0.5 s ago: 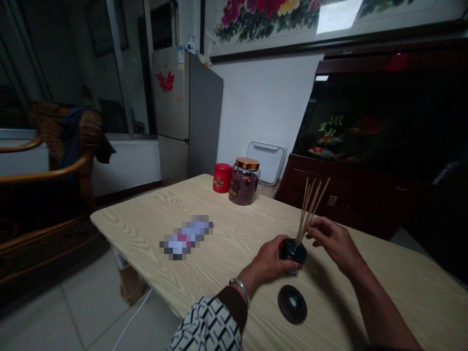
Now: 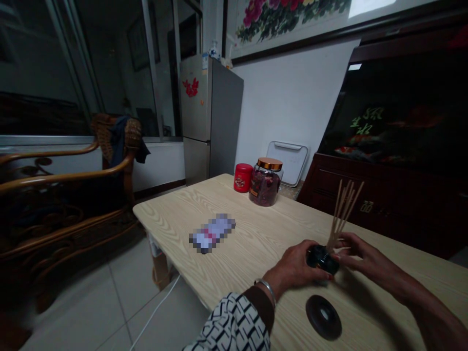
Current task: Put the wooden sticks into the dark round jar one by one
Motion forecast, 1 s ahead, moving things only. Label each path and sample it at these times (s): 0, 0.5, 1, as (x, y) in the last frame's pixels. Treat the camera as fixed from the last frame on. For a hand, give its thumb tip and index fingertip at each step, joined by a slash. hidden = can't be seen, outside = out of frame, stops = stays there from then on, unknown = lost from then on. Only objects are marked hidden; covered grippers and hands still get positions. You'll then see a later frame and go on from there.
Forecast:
left hand: (335, 283)/(322, 248) (330, 288)/(318, 240) (325, 283)/(316, 241)
right hand: (335, 254)/(333, 239) (321, 267)/(320, 251) (317, 263)/(327, 252)

